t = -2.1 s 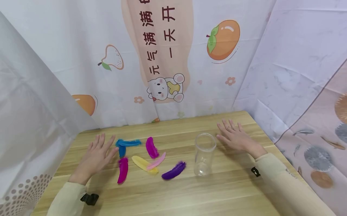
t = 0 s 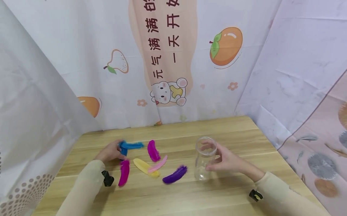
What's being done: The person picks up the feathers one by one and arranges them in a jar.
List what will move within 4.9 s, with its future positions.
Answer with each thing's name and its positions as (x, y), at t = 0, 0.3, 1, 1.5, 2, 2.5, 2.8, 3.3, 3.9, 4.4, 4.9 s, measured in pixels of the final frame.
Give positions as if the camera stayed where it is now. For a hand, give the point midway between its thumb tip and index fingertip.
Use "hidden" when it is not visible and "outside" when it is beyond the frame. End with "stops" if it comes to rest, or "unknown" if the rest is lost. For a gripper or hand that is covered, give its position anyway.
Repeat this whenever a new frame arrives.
blue feather: (124, 151) (125, 149) (123, 148) (123, 148) (128, 147) (135, 148) (133, 146) (128, 143) (130, 139) (130, 139) (127, 139)
blue feather: (133, 146) (135, 146) (136, 145) (136, 145) (138, 145) (141, 147) stops

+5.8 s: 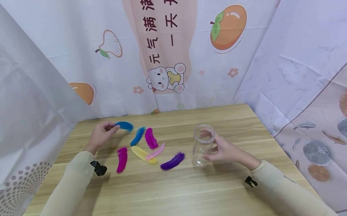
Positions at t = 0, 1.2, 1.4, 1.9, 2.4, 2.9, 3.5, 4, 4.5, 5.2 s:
blue feather: (124, 125) (124, 129) (125, 129) (126, 129) (129, 132) (132, 133) (139, 135) (142, 136) (148, 139) (158, 136)
left hand: (115, 128) (116, 122) (116, 122) (117, 122) (121, 124) (127, 125) (136, 124) (141, 125) (148, 128) (159, 124)

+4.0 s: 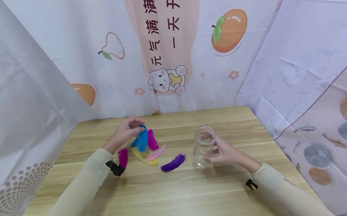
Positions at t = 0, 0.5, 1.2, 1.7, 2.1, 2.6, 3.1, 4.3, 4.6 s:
blue feather: (143, 137) (149, 140) (159, 137) (167, 134) (175, 126) (181, 123) (188, 120) (205, 127) (206, 126)
left hand: (142, 126) (149, 129) (160, 126) (166, 122) (171, 120) (176, 115) (183, 110) (201, 116) (203, 118)

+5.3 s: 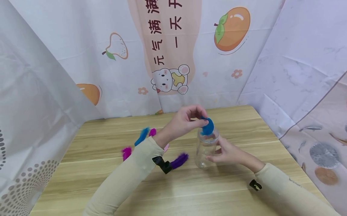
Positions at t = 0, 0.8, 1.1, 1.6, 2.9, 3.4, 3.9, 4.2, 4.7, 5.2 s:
blue feather: (208, 126) (208, 130) (208, 136) (202, 157) stops
magenta feather: (153, 132) (153, 132) (153, 132) (153, 132) (153, 132) (153, 132) (153, 132) (153, 132) (154, 139) (154, 138)
left hand: (207, 121) (209, 127) (210, 127) (210, 128) (188, 125) (170, 130) (157, 132) (152, 132) (152, 136) (153, 136)

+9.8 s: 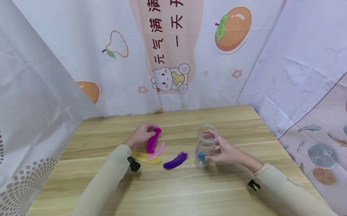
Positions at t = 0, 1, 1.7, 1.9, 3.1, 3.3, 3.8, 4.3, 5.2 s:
magenta feather: (153, 141) (155, 139) (156, 139) (155, 140) (155, 134) (155, 133) (159, 133) (163, 136) (175, 128)
left hand: (155, 132) (158, 130) (158, 130) (158, 130) (157, 122) (157, 122) (162, 122) (167, 126) (179, 120)

